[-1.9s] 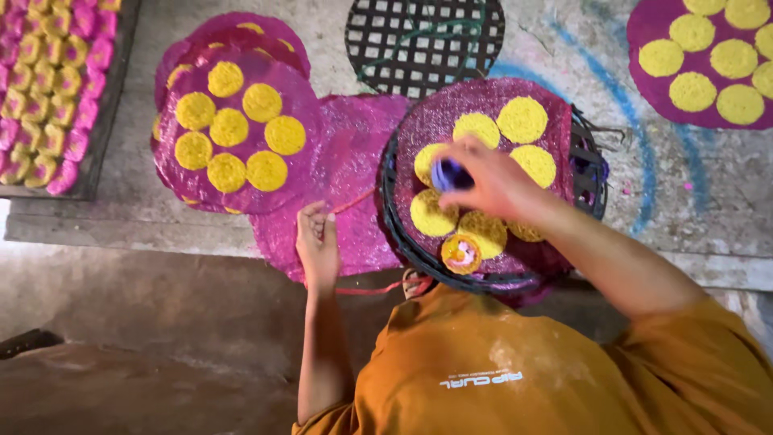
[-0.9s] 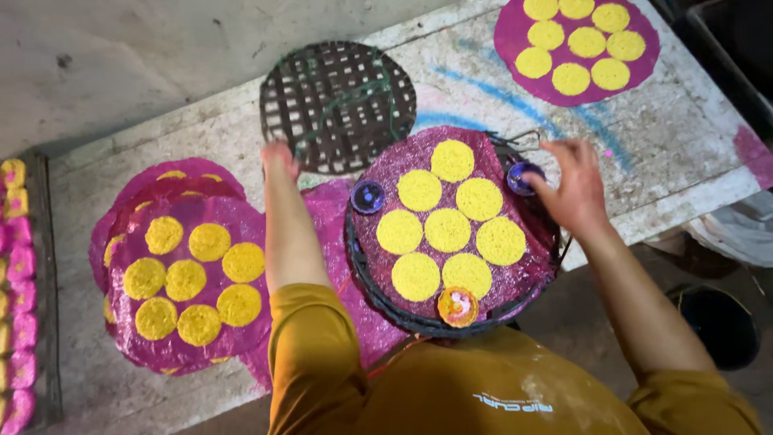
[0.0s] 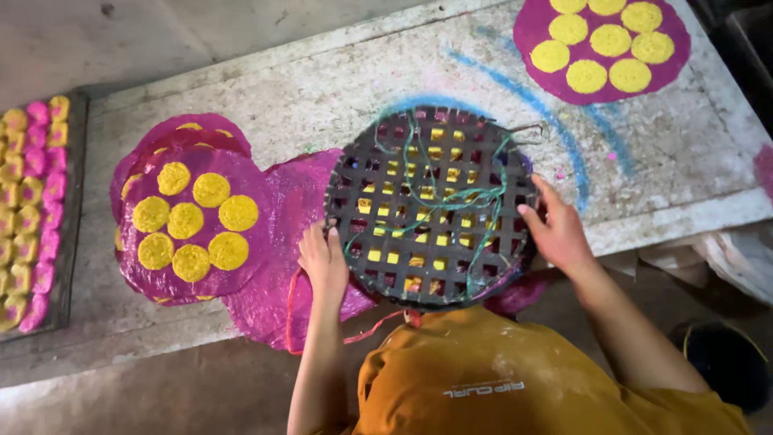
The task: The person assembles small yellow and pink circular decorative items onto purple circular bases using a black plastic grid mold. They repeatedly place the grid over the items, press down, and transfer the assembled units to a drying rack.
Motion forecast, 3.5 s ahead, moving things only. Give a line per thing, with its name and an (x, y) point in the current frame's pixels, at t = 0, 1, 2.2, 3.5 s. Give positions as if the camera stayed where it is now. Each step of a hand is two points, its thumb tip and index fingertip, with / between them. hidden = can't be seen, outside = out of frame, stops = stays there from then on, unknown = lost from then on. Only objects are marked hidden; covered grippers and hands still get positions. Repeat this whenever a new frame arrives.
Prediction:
round black plastic grid: (431, 205) (574, 175) (574, 175) hidden
purple sheet with nine yellow discs: (601, 40) (645, 113) (653, 138) (435, 156)
black steamer tray stack with string handles: (435, 220) (435, 220) (435, 220) (443, 165)
left hand: (335, 231)/(332, 222) (586, 207)/(585, 183) (555, 73)/(550, 75) (279, 223)/(286, 217)
right hand: (522, 206)/(536, 174) (597, 176)/(597, 170) outside/(772, 107) (540, 49)/(544, 56)

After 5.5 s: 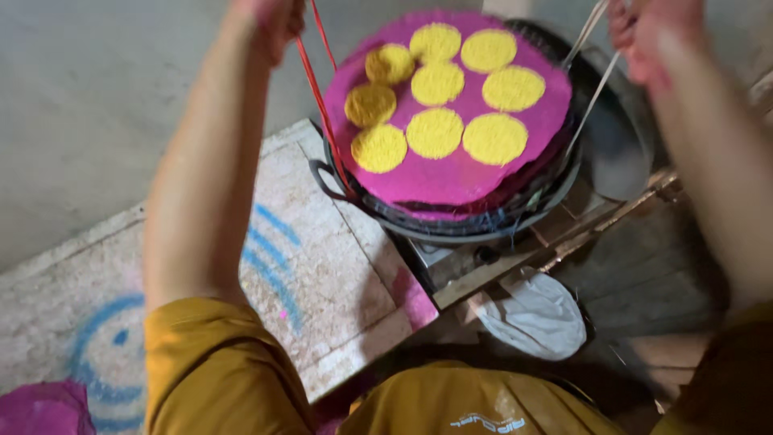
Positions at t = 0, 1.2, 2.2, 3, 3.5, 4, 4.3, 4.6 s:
purple sheet with nine yellow discs: (444, 106) (406, 148) (406, 148) hidden hidden hidden hidden hidden
black steamer tray stack with string handles: (453, 130) (421, 160) (421, 160) hidden hidden hidden hidden hidden
large metal lid: (610, 127) (610, 127) outside outside (547, 0) hidden hidden hidden
right hand: (607, 2)/(597, 10) (595, 45)/(589, 46) outside outside outside (520, 31)/(518, 21) (447, 255)/(435, 257) (406, 334)/(396, 340)

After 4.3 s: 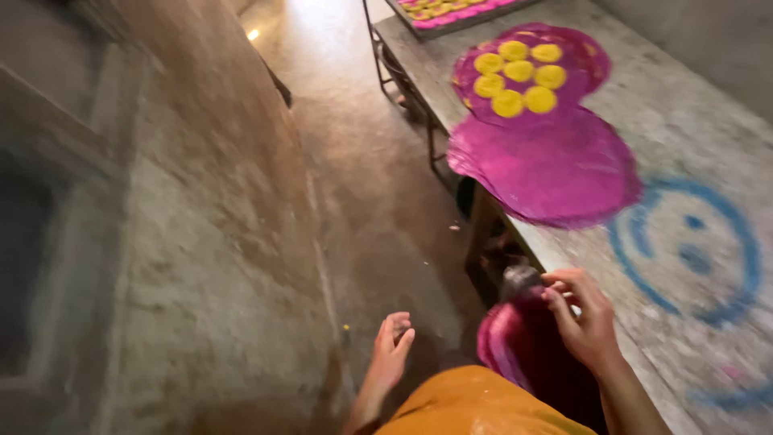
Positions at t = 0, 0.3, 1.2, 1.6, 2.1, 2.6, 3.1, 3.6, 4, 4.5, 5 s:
left hand: (413, 333)/(408, 318) (383, 314)/(380, 301) (254, 102)/(244, 88) (301, 2)/outside outside outside outside outside outside outside outside
right hand: (553, 292)/(551, 278) (471, 245)/(466, 236) (339, 50)/(335, 48) outside outside outside outside outside outside outside outside

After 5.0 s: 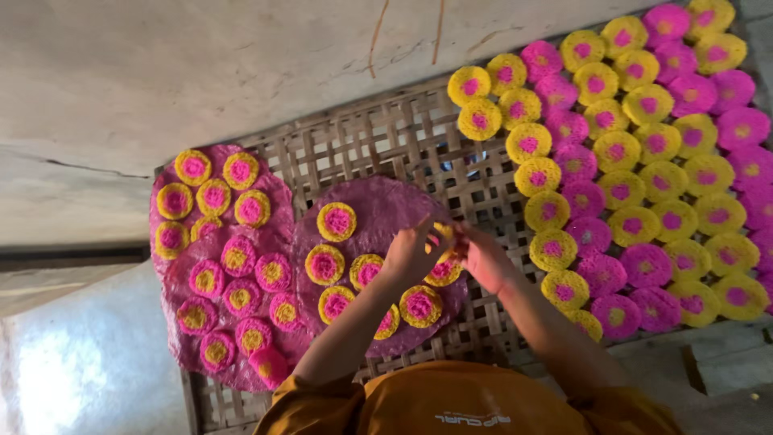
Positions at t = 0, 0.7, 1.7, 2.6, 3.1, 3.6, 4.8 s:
yellow cracker with pink center: (440, 238) (482, 158) (484, 144) stops
yellow cracker with pink center: (443, 268) (443, 268) (489, 198) (493, 173) stops
yellow cracker with pink center: (336, 221) (336, 221) (336, 221) (411, 209) (493, 208) (498, 204) (498, 204)
yellow cracker with pink center: (420, 306) (420, 306) (420, 306) (420, 306) (420, 288) (483, 267) (512, 238)
yellow cracker with pink center: (367, 273) (367, 273) (367, 273) (367, 273) (367, 273) (367, 273) (527, 277)
left hand: (441, 241)/(434, 219) (466, 176)/(461, 153) (474, 193)/(471, 179) (414, 226)/(401, 212) (411, 289)/(409, 267) (428, 268)/(424, 264) (385, 295)/(384, 274)
right hand: (460, 231)/(445, 231) (493, 147)/(496, 128) (496, 183)/(497, 168) (433, 220)/(426, 211) (501, 203)/(508, 188) (486, 265)/(479, 255) (535, 270)/(546, 252)

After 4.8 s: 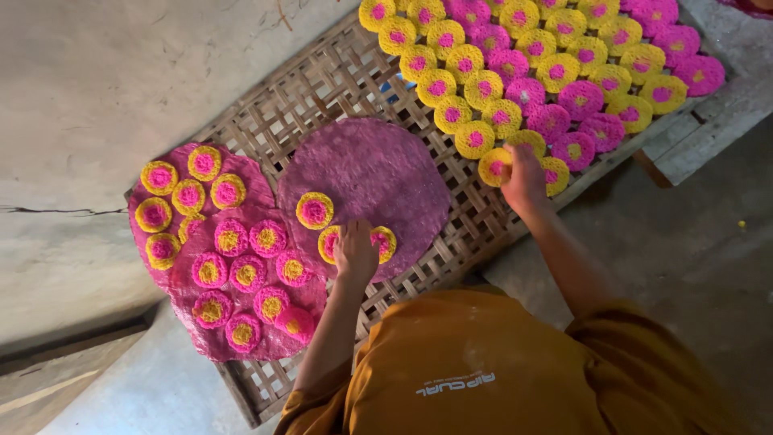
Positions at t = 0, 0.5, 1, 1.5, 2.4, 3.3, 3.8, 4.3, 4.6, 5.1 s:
round purple mesh sheet: (364, 199) (364, 199) (364, 199) (364, 199) (364, 199) (350, 206) outside (565, 33) stops
round magenta mesh sheet: (245, 284) (245, 284) (245, 284) (245, 284) (245, 284) (245, 284) (245, 284) (245, 284) (245, 284) (223, 288)
yellow cracker with pink center: (380, 244) (478, 218) (514, 198) (508, 194) (500, 188) stops
yellow cracker with pink center: (332, 244) (332, 244) (331, 255) (398, 145) (332, 27) stops
yellow cracker with pink center: (314, 210) (314, 210) (314, 210) (306, 213) (325, 111) (351, 52) stops
pink cracker with yellow center: (267, 238) (267, 238) (267, 238) (267, 238) (267, 238) (267, 238) (267, 238) (267, 238) (267, 238) (240, 236)
pink cracker with yellow center: (231, 238) (231, 238) (231, 238) (231, 238) (231, 238) (231, 238) (231, 238) (231, 238) (231, 238) (207, 239)
pink cracker with yellow center: (294, 268) (294, 268) (294, 268) (294, 268) (294, 268) (294, 268) (294, 268) (294, 268) (294, 268) (262, 261)
pink cracker with yellow center: (246, 274) (246, 274) (246, 274) (246, 274) (246, 274) (246, 274) (246, 274) (246, 274) (246, 274) (221, 274)
pink cracker with yellow center: (271, 304) (271, 304) (271, 304) (271, 304) (271, 304) (271, 304) (271, 304) (271, 304) (271, 304) (250, 301)
left hand: (376, 243)/(367, 225) (397, 240)/(390, 214) (336, 247)/(329, 235) (345, 223)/(315, 210) (335, 103)/(316, 95) (335, 232)/(307, 224) (287, 243)/(258, 237) (271, 234)/(232, 235) (311, 266)/(268, 252) (290, 264)/(284, 256)
right hand: (502, 163)/(505, 143) (486, 221)/(481, 215) (519, 193)/(528, 174) (401, 146)/(404, 148) (337, 64)/(329, 85) (355, 134)/(354, 124) (635, 30)/(643, 15) unknown

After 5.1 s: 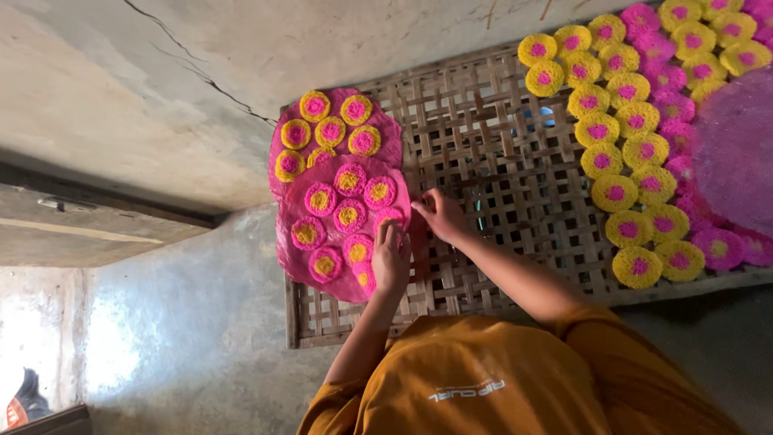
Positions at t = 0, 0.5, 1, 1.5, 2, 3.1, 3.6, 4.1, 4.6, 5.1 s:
round magenta mesh sheet: (344, 227) (471, 221) (474, 213) stops
pink cracker with yellow center: (379, 192) (505, 177) (529, 165) (553, 114) stops
pink cracker with yellow center: (349, 180) (465, 164) (464, 162) (464, 171) (539, 152) (558, 145) stops
pink cracker with yellow center: (389, 222) (527, 211) (529, 205) (529, 205) (529, 205) (569, 173) stops
pink cracker with yellow center: (349, 215) (484, 204) (482, 190) (482, 190) (482, 190) (481, 199) (538, 224) (583, 209) (567, 212) (567, 212)
pink cracker with yellow center: (358, 251) (492, 242) (496, 236) (496, 236) (496, 236) (496, 236) (497, 239) (499, 242) (561, 252) (586, 243)
left hand: (406, 238)/(404, 229) (489, 188)/(480, 165) (523, 171)/(512, 152) (457, 179)/(439, 160) (537, 174)/(523, 156) (469, 205)/(474, 175) (531, 236)/(518, 219) (497, 243)/(487, 228) (470, 214)/(457, 195) (432, 197)/(428, 182)
right hand: (417, 208)/(427, 204) (540, 190)/(548, 180) (536, 162)/(528, 160) (557, 113)/(564, 95) (544, 152)/(537, 146) (571, 169)/(582, 148) (553, 219)/(529, 216) (590, 209)/(608, 191) (567, 255)/(565, 251) (584, 237)/(598, 225)

